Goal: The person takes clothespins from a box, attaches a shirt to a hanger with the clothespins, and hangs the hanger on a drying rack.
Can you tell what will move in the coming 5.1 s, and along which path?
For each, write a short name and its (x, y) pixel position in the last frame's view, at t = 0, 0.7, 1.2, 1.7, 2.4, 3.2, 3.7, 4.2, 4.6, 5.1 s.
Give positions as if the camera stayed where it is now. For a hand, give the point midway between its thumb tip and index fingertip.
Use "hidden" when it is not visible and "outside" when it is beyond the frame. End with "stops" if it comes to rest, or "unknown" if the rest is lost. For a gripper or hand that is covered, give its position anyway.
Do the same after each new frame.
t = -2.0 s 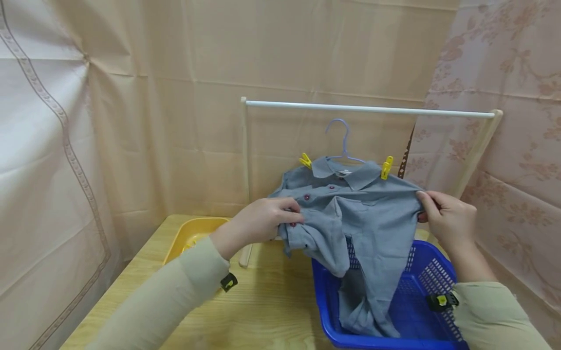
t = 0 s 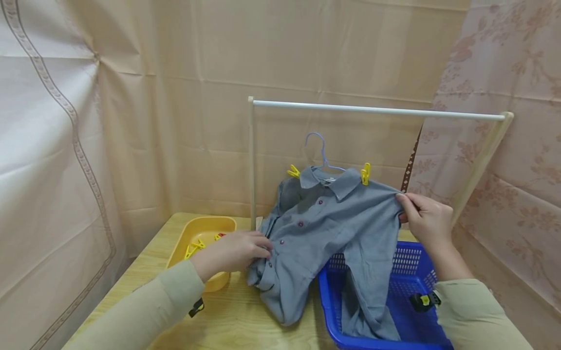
left hand: (266, 256) (263, 251) (268, 240) (290, 245) (328, 264) (355, 288) (360, 300) (360, 303) (359, 297) (345, 276)

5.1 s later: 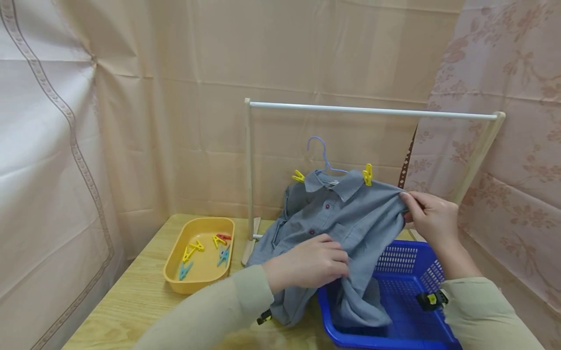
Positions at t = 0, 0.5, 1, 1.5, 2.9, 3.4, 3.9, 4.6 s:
gray shirt pinned to a hanger: (331, 232) (331, 233) (330, 232) (330, 233) (330, 233) (330, 234) (328, 234) (320, 233)
left hand: (347, 274) (330, 241) (321, 227) (321, 248) (339, 297) (338, 305) (310, 262) (269, 213)

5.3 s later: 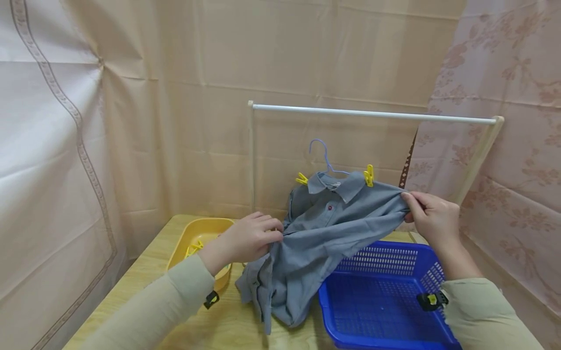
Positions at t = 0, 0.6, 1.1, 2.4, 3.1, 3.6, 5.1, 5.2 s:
gray shirt pinned to a hanger: (323, 235) (322, 236) (321, 235) (321, 236) (320, 234) (317, 227) (302, 199) (303, 198)
left hand: (278, 239) (280, 231) (268, 195) (250, 172) (252, 175) stops
right hand: (403, 196) (403, 197) (403, 197) (404, 198) (404, 197) (408, 189) (372, 142) (371, 142)

